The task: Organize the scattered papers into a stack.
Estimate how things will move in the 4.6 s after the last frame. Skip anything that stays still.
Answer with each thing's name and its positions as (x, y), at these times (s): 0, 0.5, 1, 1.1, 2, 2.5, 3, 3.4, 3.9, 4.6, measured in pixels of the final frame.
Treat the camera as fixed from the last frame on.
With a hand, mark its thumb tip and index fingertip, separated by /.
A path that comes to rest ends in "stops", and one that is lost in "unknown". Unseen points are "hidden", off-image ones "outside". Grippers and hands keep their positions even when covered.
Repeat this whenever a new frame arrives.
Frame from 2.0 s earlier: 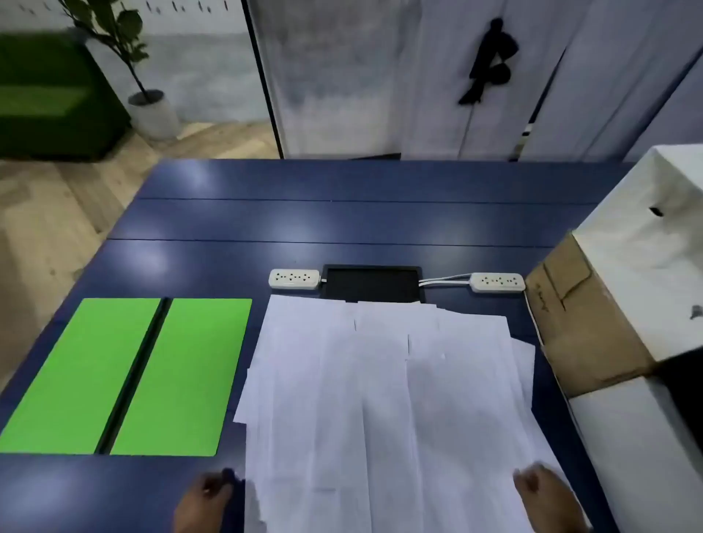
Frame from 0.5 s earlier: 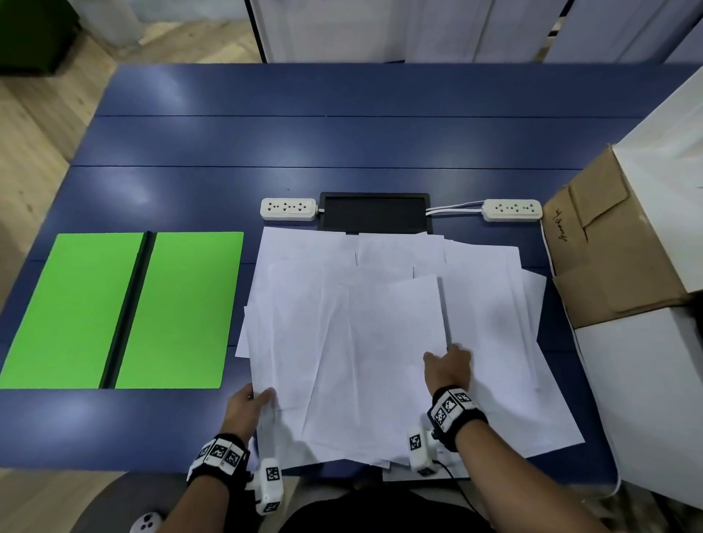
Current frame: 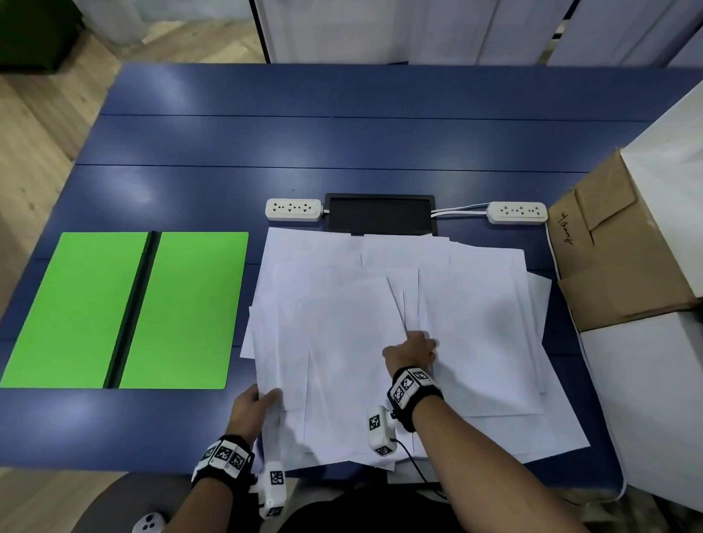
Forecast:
white paper sheets: (373, 352) (370, 352) (359, 348) (354, 348) (345, 359) (350, 362) (370, 360) (375, 364) (378, 360) (377, 355)
right hand: (393, 356)/(408, 340) (404, 347)/(412, 341) (377, 332)/(382, 317) (368, 337)/(368, 327) (359, 363)/(365, 365) (387, 348)/(392, 356) (403, 368)/(421, 352) (501, 353)/(513, 346) (501, 361)/(503, 352) (467, 329)/(476, 328)

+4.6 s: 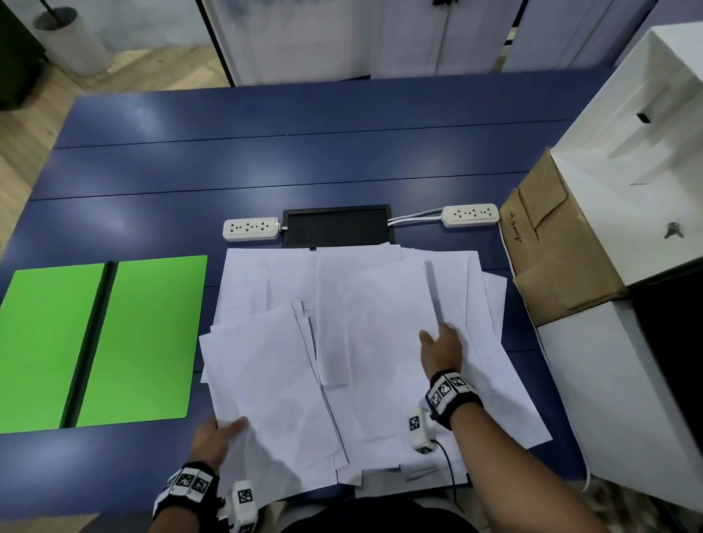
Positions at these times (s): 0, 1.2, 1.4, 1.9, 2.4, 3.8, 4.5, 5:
white paper sheets: (341, 368) (346, 374) (347, 371) (345, 368) (342, 369) (292, 383) (315, 376) (324, 372)
right hand: (425, 333)/(435, 332) (472, 369)/(484, 357) (458, 339)/(465, 337) (456, 325)/(460, 310) (503, 294)/(509, 279) (310, 368)/(311, 368) (436, 375)/(447, 364) (442, 343)/(452, 341)

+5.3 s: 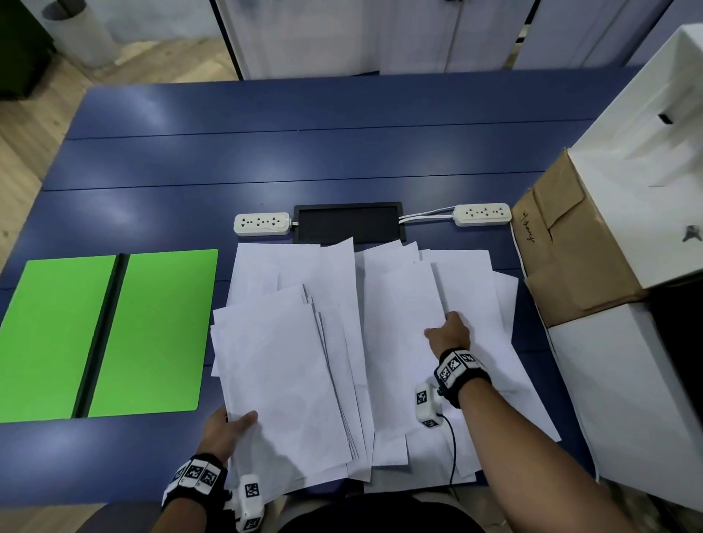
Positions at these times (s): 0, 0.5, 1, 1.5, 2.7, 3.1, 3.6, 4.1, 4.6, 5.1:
white paper sheets: (335, 366) (340, 368) (340, 366) (341, 366) (342, 363) (316, 371) (312, 375) (311, 372) (317, 371) (319, 370)
left hand: (255, 419)/(250, 411) (258, 417)/(252, 409) (260, 417)/(251, 410) (254, 419)/(249, 413) (260, 418)/(252, 409) (217, 386)/(239, 402) (255, 419)/(252, 406) stops
right hand: (429, 332)/(439, 322) (490, 339)/(503, 337) (483, 335)/(490, 328) (476, 334)/(480, 317) (498, 290)/(506, 287) (340, 359)/(342, 343) (370, 365)/(387, 356) (372, 355)/(372, 351) (390, 346)/(398, 347) (482, 325)/(480, 328)

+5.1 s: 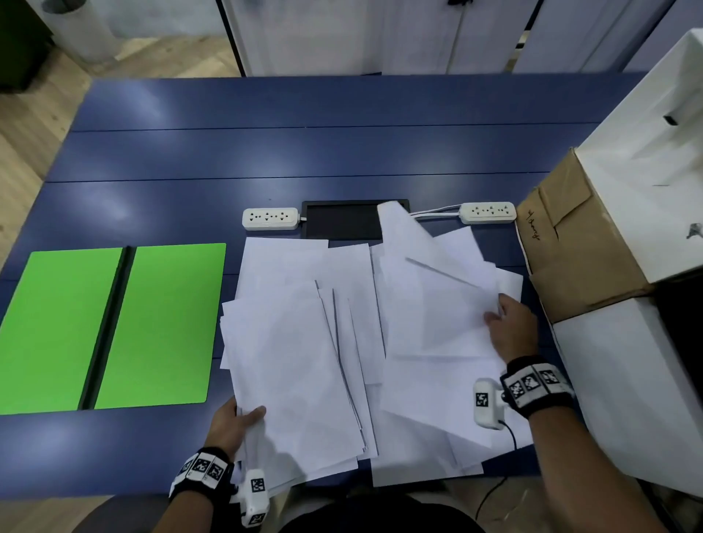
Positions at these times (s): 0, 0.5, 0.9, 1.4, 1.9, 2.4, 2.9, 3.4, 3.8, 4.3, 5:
white paper sheets: (330, 363) (332, 362) (311, 375) (319, 370) (324, 373) (329, 372) (330, 374) (330, 367) (329, 366) (326, 365) (320, 360)
left hand: (262, 415)/(260, 403) (251, 385)/(255, 392) (263, 394)/(259, 395) (265, 404)/(258, 400) (258, 411)/(252, 401) stops
right hand: (491, 319)/(490, 321) (383, 339)/(375, 323) (340, 375)/(328, 365) (369, 340)/(374, 342) (491, 366)/(506, 363) (494, 375)/(498, 358) (431, 378)/(444, 377) (507, 344)/(520, 345) (493, 339)/(503, 334) (466, 346)/(479, 342) (431, 323)/(440, 318)

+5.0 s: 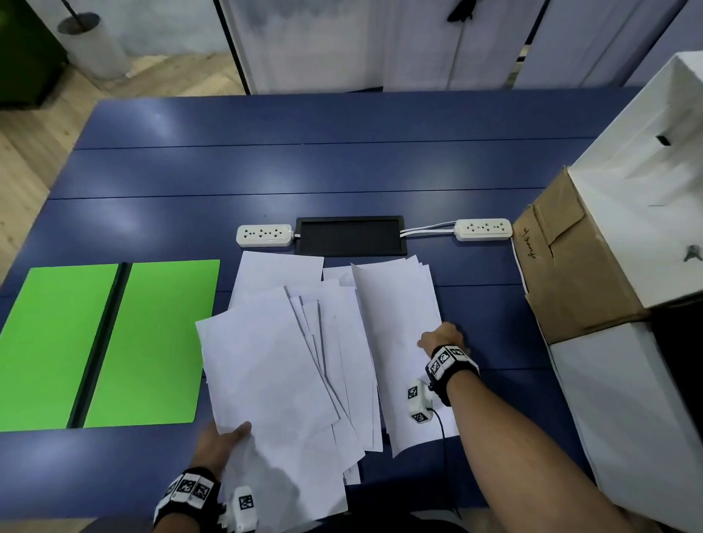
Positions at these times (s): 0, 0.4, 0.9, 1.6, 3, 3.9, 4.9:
white paper sheets: (310, 380) (308, 384) (297, 392) (297, 400) (296, 387) (309, 361) (293, 380)
left hand: (246, 431)/(244, 423) (247, 429)/(244, 423) (256, 428)/(253, 420) (225, 393)/(247, 411) (259, 424)/(251, 414) (250, 369)/(239, 378) (272, 384)/(263, 383)
right hand: (423, 343)/(433, 338) (432, 349)/(436, 340) (502, 332)/(499, 320) (347, 395)/(342, 374) (362, 356)/(376, 355) (337, 354)/(349, 345) (332, 376)/(338, 367)

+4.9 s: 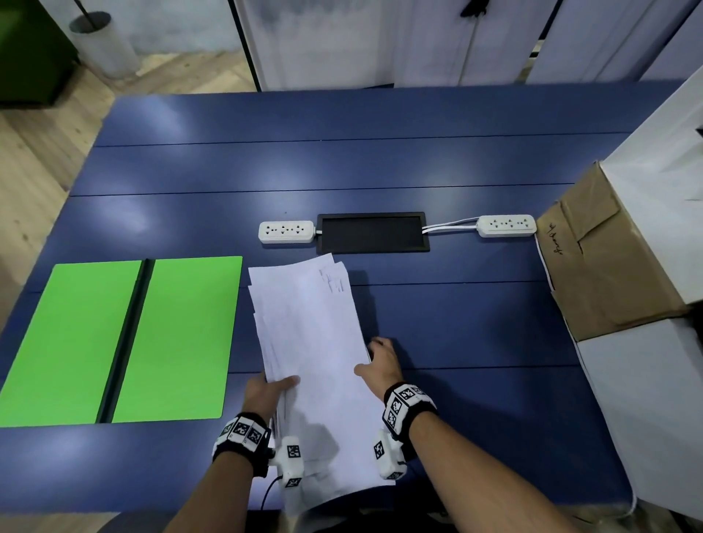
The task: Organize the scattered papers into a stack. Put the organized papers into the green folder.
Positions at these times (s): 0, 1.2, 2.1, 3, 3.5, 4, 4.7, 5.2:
white paper sheets: (321, 376) (368, 249) (373, 284) (376, 299) (370, 297) (368, 300) (373, 310) (373, 306)
left hand: (300, 380)/(290, 379) (325, 307)/(324, 290) (340, 326)/(338, 302) (342, 319)/(339, 295) (346, 323)/(341, 301) (346, 326)/(343, 300) (349, 327)/(345, 302) (346, 324)/(343, 306)
right hand: (361, 372)/(366, 363) (416, 296)/(421, 287) (416, 315)/(417, 298) (426, 275)/(436, 264) (435, 258)/(458, 241) (443, 249)/(458, 242) (441, 246)/(457, 239) (460, 245)/(454, 235)

